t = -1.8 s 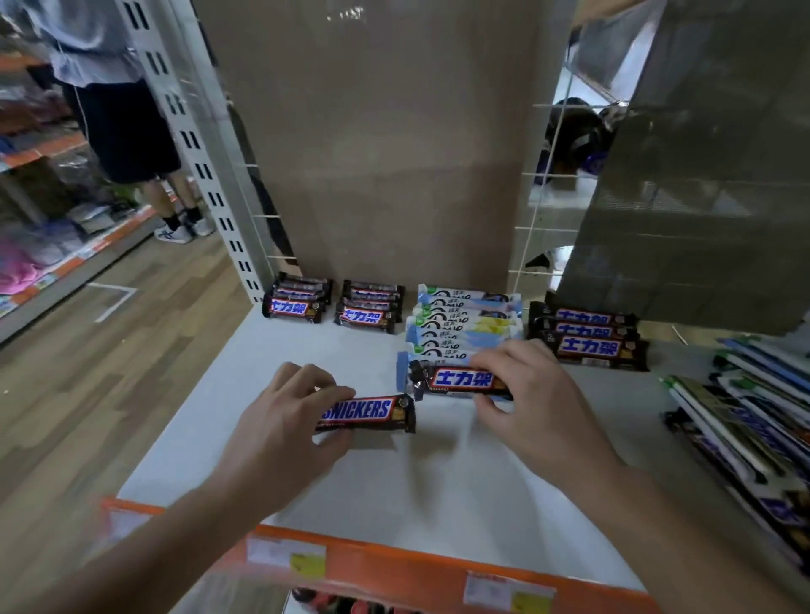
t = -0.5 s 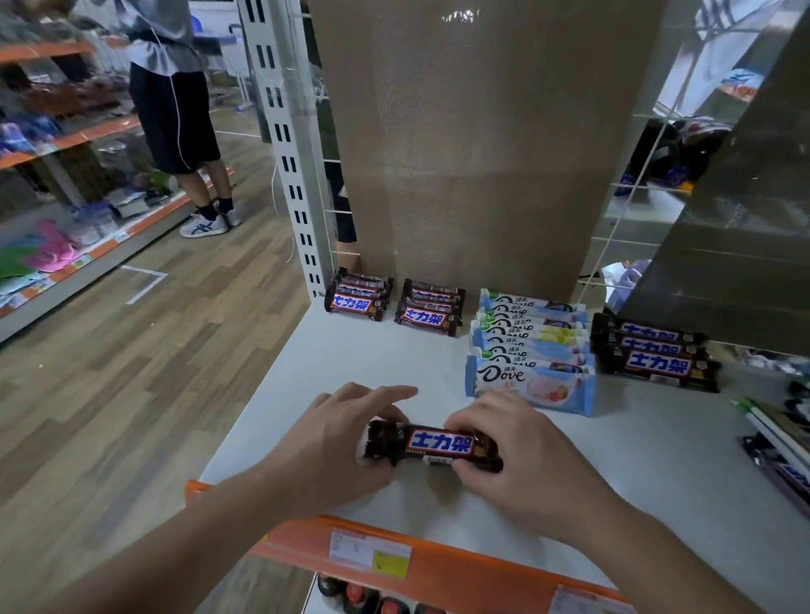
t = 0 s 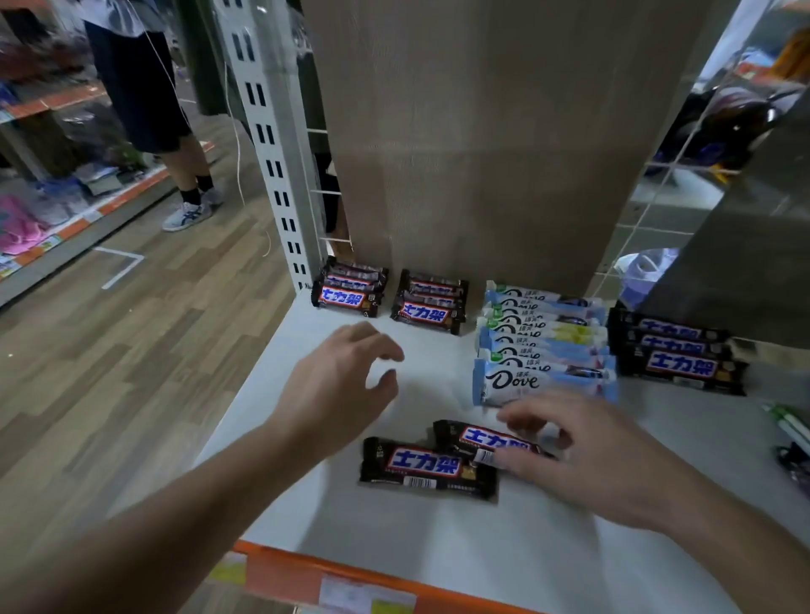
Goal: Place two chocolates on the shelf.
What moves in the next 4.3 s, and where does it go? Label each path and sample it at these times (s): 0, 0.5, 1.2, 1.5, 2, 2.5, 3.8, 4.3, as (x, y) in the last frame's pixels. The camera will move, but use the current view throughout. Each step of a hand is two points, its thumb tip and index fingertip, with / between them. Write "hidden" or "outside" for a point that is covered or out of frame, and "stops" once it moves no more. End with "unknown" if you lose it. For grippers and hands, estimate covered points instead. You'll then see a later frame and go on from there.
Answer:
medium Snickers bar: (494, 446) (476, 441) stops
small Snickers bar: (425, 315) (417, 313) (383, 346) (362, 390) (357, 388) (333, 312) (337, 306) (337, 306)
small Snickers bar: (429, 300) (427, 303) (391, 333) (369, 371) (366, 383) (363, 395) (359, 393) (333, 377)
small Snickers bar: (433, 286) (430, 293) (397, 319) (369, 355) (349, 361) (349, 361) (347, 321) (331, 320)
left hand: (397, 367)/(404, 353) (414, 319)/(413, 296) (377, 329)/(363, 298) (344, 369)/(340, 354) (342, 403)/(349, 373) (319, 323)/(326, 294) (347, 408)/(349, 376) (309, 379)/(320, 355)
right hand: (492, 451)/(488, 427) (419, 320)/(430, 295) (380, 354)/(380, 324) (351, 388)/(353, 354) (371, 395)/(356, 370) (346, 322)/(344, 301) (361, 343)/(362, 327) (346, 335)/(344, 325)

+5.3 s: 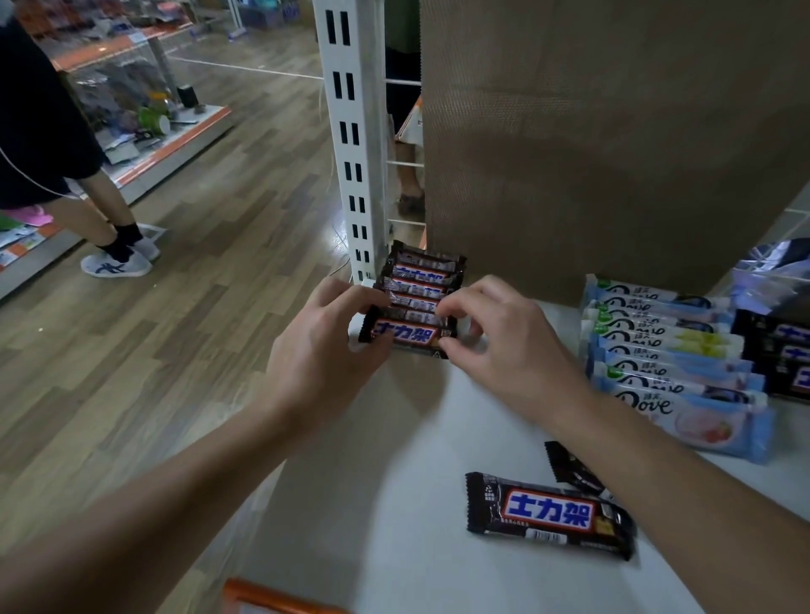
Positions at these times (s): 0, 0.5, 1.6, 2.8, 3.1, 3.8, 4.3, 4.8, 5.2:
medium Snickers bar: (549, 514) (549, 514) (485, 416) (507, 310) (512, 294) (519, 298) stops
medium Snickers bar: (576, 470) (576, 470) (523, 291) (519, 276) stops
left hand: (389, 334)/(389, 301) (408, 354)/(409, 326) (467, 442)/(473, 400) (504, 322)/(498, 284) (507, 304)/(506, 271) (507, 296)/(513, 265) (522, 300)/(511, 276) (585, 411)/(584, 383) outside
right hand: (442, 339)/(436, 314) (553, 360)/(545, 358) (534, 300)/(532, 282) (549, 333)/(535, 293) (546, 316)/(540, 280) (557, 306)/(553, 281) (556, 294)/(560, 280) (679, 403)/(666, 376) outside

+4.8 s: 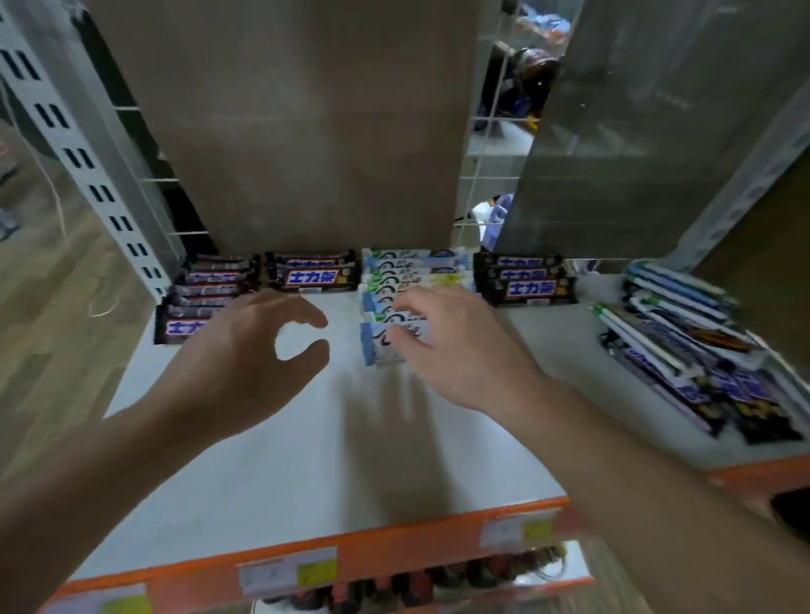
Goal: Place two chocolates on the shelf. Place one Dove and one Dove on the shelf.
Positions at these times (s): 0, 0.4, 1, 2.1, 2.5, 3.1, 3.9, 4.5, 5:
white and brown Dove bar: hidden hidden hidden (665, 350) (648, 353) (582, 386) (395, 428) (428, 382) (435, 356)
white and yellow-green Dove bar: (645, 342) (645, 342) (654, 339) (704, 328) (707, 331) (641, 341) (421, 350) (434, 345) (432, 336)
left hand: (325, 344)/(327, 324) (570, 428)/(578, 410) (653, 406)/(663, 390) (660, 339)/(671, 328) (638, 370)/(649, 321) (559, 408)/(573, 364) (366, 455)/(374, 416) (401, 407)/(414, 379) (421, 376)/(419, 364)
right hand: (387, 320)/(392, 306) (642, 395)/(629, 372) (692, 355)/(689, 325) (741, 342)/(729, 310) (744, 353)/(730, 313) (686, 374)/(674, 324) (452, 373)/(444, 356) (485, 330)/(464, 326) (473, 371)/(454, 350)

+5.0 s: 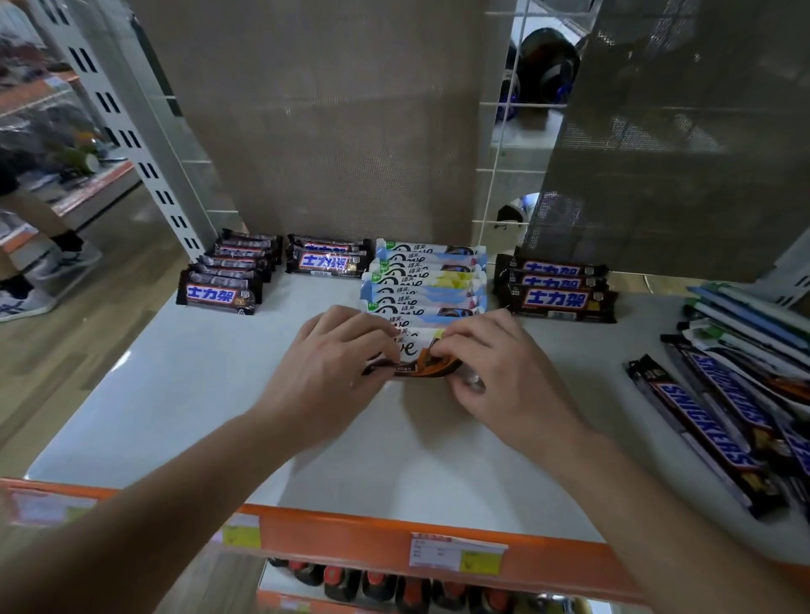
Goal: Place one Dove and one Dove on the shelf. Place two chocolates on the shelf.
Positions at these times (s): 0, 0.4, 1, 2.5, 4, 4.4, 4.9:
long Snickers bar: (702, 433) (702, 433) (702, 433) (646, 483) (563, 390) (472, 355) (413, 332)
long Snickers bar: (726, 394) (726, 394) (726, 394) (722, 403) (669, 357) (603, 340) (568, 321)
left hand: (393, 370)/(395, 358) (386, 370)/(393, 358) (493, 415)/(491, 368) (648, 462)/(644, 455) (529, 417)/(555, 370) (434, 380)/(459, 327) (379, 360)/(396, 314)
right hand: (457, 376)/(437, 351) (453, 375)/(433, 348) (536, 385)/(527, 358) (693, 414)/(720, 392) (703, 391)/(685, 345) (635, 364)/(608, 324) (601, 341)/(577, 303)

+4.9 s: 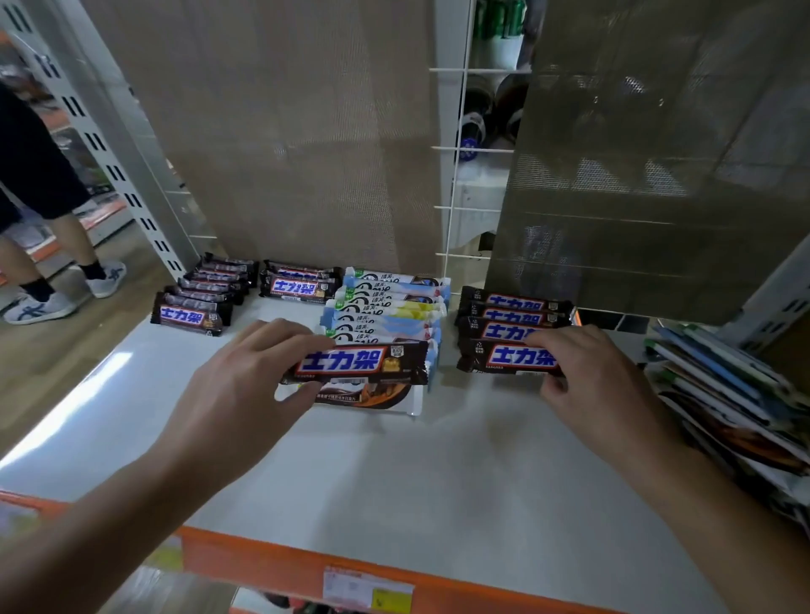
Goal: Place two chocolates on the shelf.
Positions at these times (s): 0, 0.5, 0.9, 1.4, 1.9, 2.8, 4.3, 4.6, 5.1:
long Snickers bar: (356, 362) (410, 360) (461, 373) (528, 366) (523, 356) (515, 353) stops
long Snickers bar: (519, 357) (526, 345) (517, 341) stops
long Snickers bar: (762, 548) (762, 548) (762, 548) (762, 548) (762, 548) (762, 548) (762, 548) (772, 550) (709, 558)
long Snickers bar: (801, 544) (801, 544) (801, 544) (801, 544) (801, 544) (801, 544) (801, 544) (802, 533) outside
left hand: (316, 389)/(333, 345) (370, 386)/(388, 342) (419, 388)/(439, 353) (495, 378)/(508, 346) (513, 367)/(512, 337) (490, 365)/(496, 337) (737, 554)/outside outside/(773, 557) (712, 587)/(733, 549)
right hand: (550, 379)/(528, 339) (545, 365)/(525, 329) (539, 359)/(523, 319) (562, 394)/(550, 351) (561, 375)/(550, 338) (551, 370)/(546, 335) outside outside/(798, 542) outside

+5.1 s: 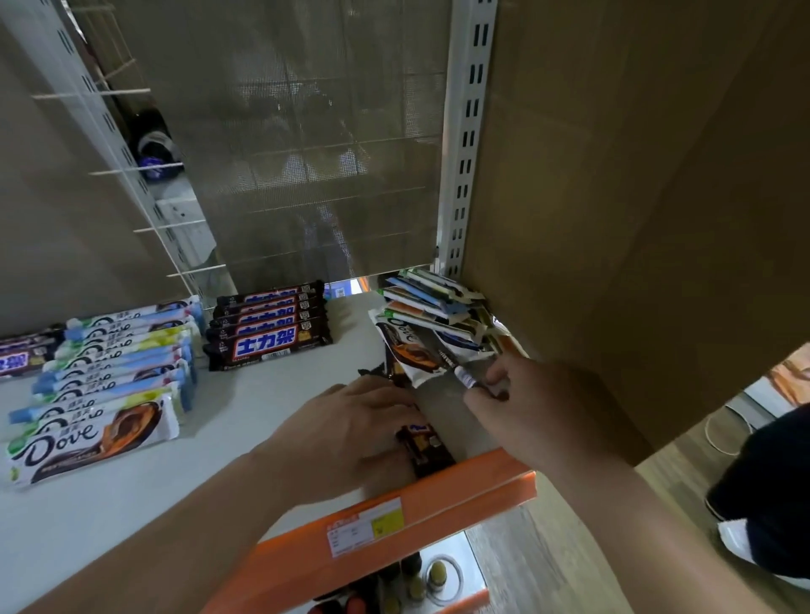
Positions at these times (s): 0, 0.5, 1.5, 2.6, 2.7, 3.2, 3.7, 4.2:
long Snickers bar: (411, 430) (397, 421) (370, 425) (130, 426) (106, 436) (77, 454) (141, 424) (222, 393)
long Snickers bar: (466, 376) (466, 379) (465, 381) (351, 372) (333, 375) (287, 370) (275, 356) (258, 346)
left hand: (413, 449)/(430, 416) (400, 428)/(404, 397) (353, 449)/(350, 418) (76, 460)/(92, 412) (49, 471)/(67, 420) (17, 491)/(38, 439) (94, 452)/(105, 411) (192, 415)/(186, 380)
right hand: (471, 378)/(487, 382) (485, 372)/(470, 355) (456, 393)/(463, 362) (382, 389)/(367, 348) (364, 392)/(348, 351) (310, 377)/(294, 348) (295, 361)/(282, 331) (293, 326)/(283, 311)

